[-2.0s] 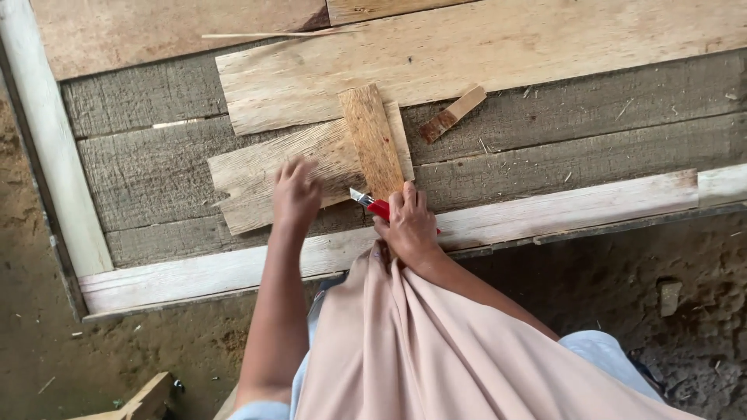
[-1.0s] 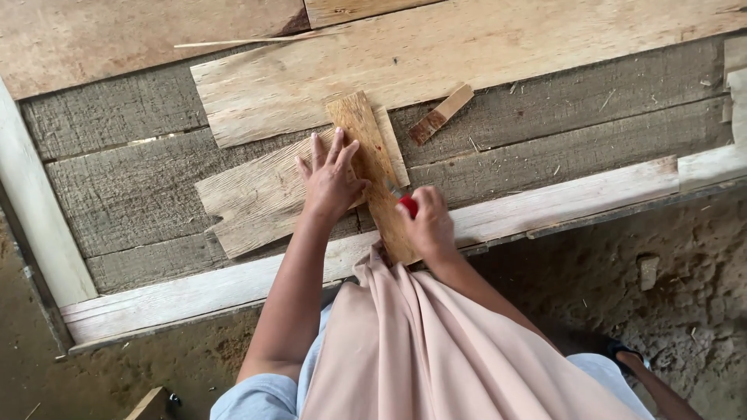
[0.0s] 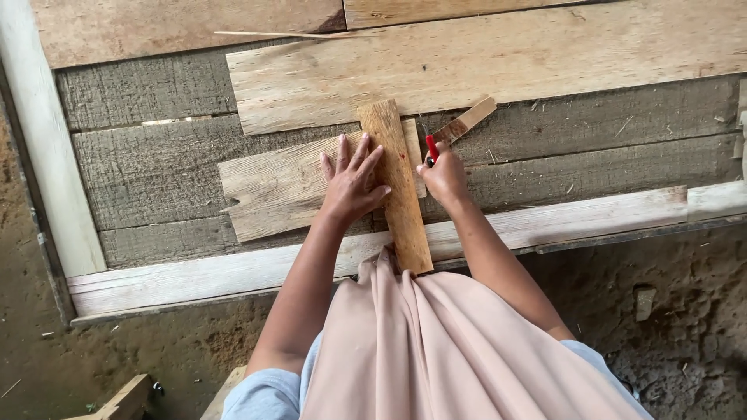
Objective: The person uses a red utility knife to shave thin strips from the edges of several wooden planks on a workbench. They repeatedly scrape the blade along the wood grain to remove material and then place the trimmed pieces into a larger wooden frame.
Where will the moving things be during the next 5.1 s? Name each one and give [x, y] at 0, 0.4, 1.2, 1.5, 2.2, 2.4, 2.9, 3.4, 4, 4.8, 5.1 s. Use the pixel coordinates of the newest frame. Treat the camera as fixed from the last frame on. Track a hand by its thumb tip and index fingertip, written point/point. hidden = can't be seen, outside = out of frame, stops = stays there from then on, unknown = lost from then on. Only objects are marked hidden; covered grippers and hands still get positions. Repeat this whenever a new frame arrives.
red utility knife: [432, 148] [427, 175] [434, 194] [434, 194] [443, 150] [414, 149] [409, 143] [411, 155] [425, 220] [405, 136] [403, 141]
narrow wooden guide slat: [396, 188] [397, 187] [396, 185] [399, 187] [398, 188] [396, 183] [395, 180] [395, 179] [399, 174] [392, 172] [392, 172]
left hand: [390, 193]/[383, 150] [390, 193]/[384, 147] [395, 195]/[386, 147] [396, 210]/[388, 148] [396, 212]/[390, 148] [395, 209]/[390, 147] [397, 208]/[391, 147] [392, 208]/[392, 147] [385, 199]/[393, 144] stops
right hand: [417, 172]/[425, 167] [409, 193]/[424, 187] [416, 211]/[427, 206] [416, 213]/[428, 207] [435, 160]/[444, 159] [409, 159]/[420, 156] [405, 155]/[416, 147] [411, 166]/[419, 160] [426, 231]/[433, 226] [404, 145]/[411, 139] [403, 147]/[411, 142]

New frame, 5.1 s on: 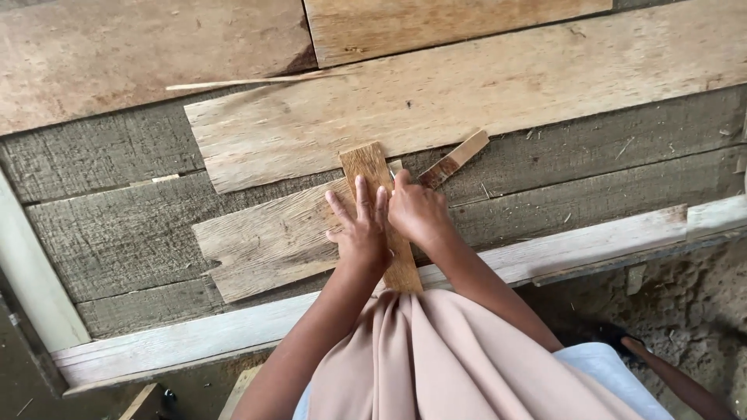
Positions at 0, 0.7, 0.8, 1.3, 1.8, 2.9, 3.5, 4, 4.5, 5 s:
red utility knife: [393, 187] [428, 258] [421, 221] [395, 180] [417, 249] [397, 194] [420, 263] [399, 183] [405, 205] [418, 263]
right hand: [394, 195]/[401, 186] [431, 271]/[435, 266] [419, 231]/[426, 227] [392, 191]/[400, 185] [421, 263]/[427, 253] [396, 205]/[407, 194] [424, 272]/[432, 267] [397, 192]/[407, 184] [393, 200]/[404, 194] [426, 276]/[428, 269]

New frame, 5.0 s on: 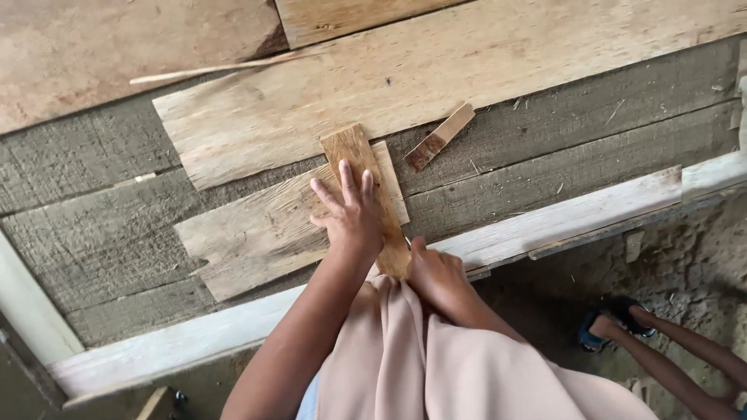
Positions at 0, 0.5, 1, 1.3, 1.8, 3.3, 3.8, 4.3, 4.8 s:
red utility knife: [410, 246] [383, 169] [393, 200] [407, 239] [451, 207] [469, 197] stops
narrow wooden guide slat: [372, 204] [372, 208] [373, 206] [371, 204] [371, 207] [440, 182] stops
short notched veneer sheet: [292, 224] [292, 224] [292, 224] [292, 224] [292, 224] [284, 229] [286, 225] [258, 238] [283, 234]
left hand: [367, 239]/[365, 176] [373, 243]/[364, 177] [371, 240]/[363, 177] [354, 238]/[366, 178] [373, 243]/[365, 179] [355, 239]/[351, 192] [335, 229]/[356, 249] [344, 238]/[353, 242] [350, 241]/[359, 248]
right hand: [418, 258]/[420, 252] [380, 181]/[390, 172] [393, 214]/[401, 207] [412, 255]/[420, 244] [443, 211]/[454, 203] [387, 190]/[392, 209] [391, 163]/[379, 172] [364, 185]/[386, 199] [387, 181]/[340, 206]

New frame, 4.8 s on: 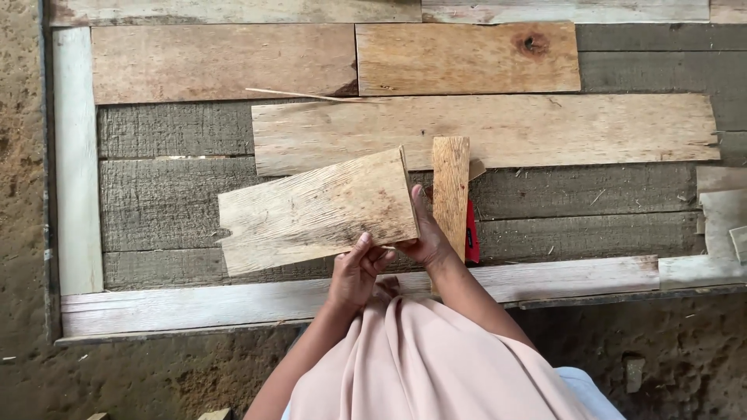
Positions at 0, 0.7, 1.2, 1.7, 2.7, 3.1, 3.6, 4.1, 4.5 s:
short notched veneer sheet: [319, 213] [304, 239] [305, 252] [315, 212] [287, 212] [284, 211] [280, 209] [259, 214] [263, 182]
thin pale veneer strip: hidden hidden hidden hidden [380, 220] [379, 222] [384, 225] [369, 222] [459, 184]
left hand: [368, 238]/[374, 246] [389, 238]/[393, 240] [401, 255]/[387, 243] [354, 235]/[364, 241] [360, 247]/[366, 253] [361, 242]/[367, 250] [355, 240]/[369, 254] [364, 239]/[371, 241] [355, 234]/[349, 231]
right hand: [415, 175]/[374, 191] [403, 183]/[404, 200] [396, 192]/[398, 208] [408, 199]/[398, 211] [356, 244]/[372, 268] [358, 249]/[370, 267] [355, 255]/[374, 276] [362, 254]/[375, 267] [419, 205]/[415, 222]

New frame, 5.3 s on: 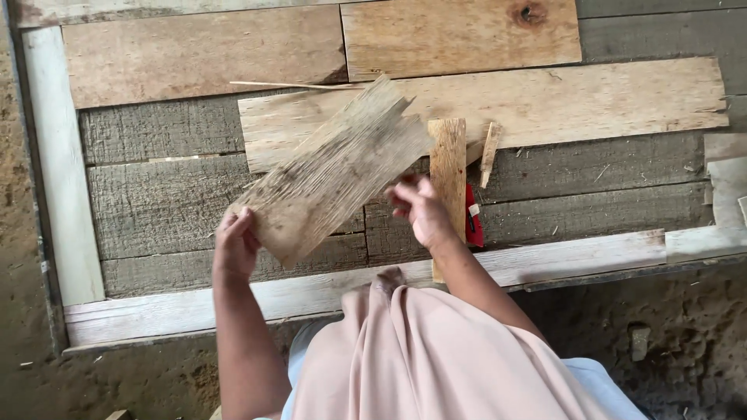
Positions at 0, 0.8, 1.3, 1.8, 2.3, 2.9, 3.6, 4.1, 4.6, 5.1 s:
red utility knife: [473, 215] [473, 215] [473, 215] [473, 215] [473, 215] [473, 215] [477, 199] [450, 213] [412, 238] [425, 242]
narrow wooden guide slat: [448, 198] [452, 184] [380, 208] [393, 207] [392, 203] [380, 211] [383, 218] stops
short notched veneer sheet: [328, 171] [312, 212] [321, 216] stops
left hand: [249, 210]/[250, 209] [341, 243]/[337, 179] [349, 221]/[345, 179] [360, 215]/[367, 184] [362, 232]/[361, 203] [384, 226]/[384, 198] [383, 232]/[374, 193] stops
right hand: [396, 184]/[401, 176] [437, 201]/[452, 173] [372, 235]/[376, 205] [375, 247]/[385, 222] [392, 254]/[404, 235] [375, 257]/[391, 232] [436, 221]/[444, 211] [441, 218]/[447, 202] [396, 243]/[408, 234] [406, 242]/[411, 234]

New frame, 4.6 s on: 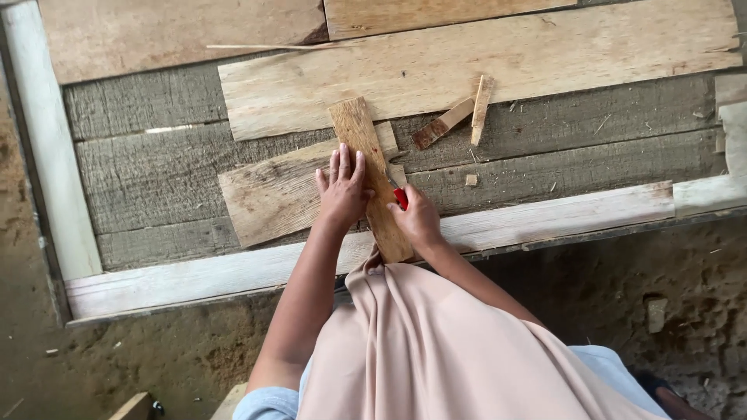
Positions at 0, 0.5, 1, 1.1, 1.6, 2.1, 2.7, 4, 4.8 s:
red utility knife: [400, 198] [413, 201] [415, 200] [415, 200] [408, 201] [443, 174] [440, 159] [392, 197] [395, 153]
left hand: [374, 194]/[361, 154] [373, 197]/[361, 158] [375, 185]/[370, 166] [374, 186]/[369, 165] [369, 196]/[369, 169] [374, 200]/[366, 161] [377, 204]/[364, 148] stops
right hand: [389, 208]/[400, 199] [399, 208]/[404, 200] [399, 209]/[401, 202] [400, 209]/[401, 203] [390, 210]/[396, 202] [428, 161]/[435, 161] [431, 132]/[435, 132] [374, 200]/[389, 177] [391, 155]/[395, 155]

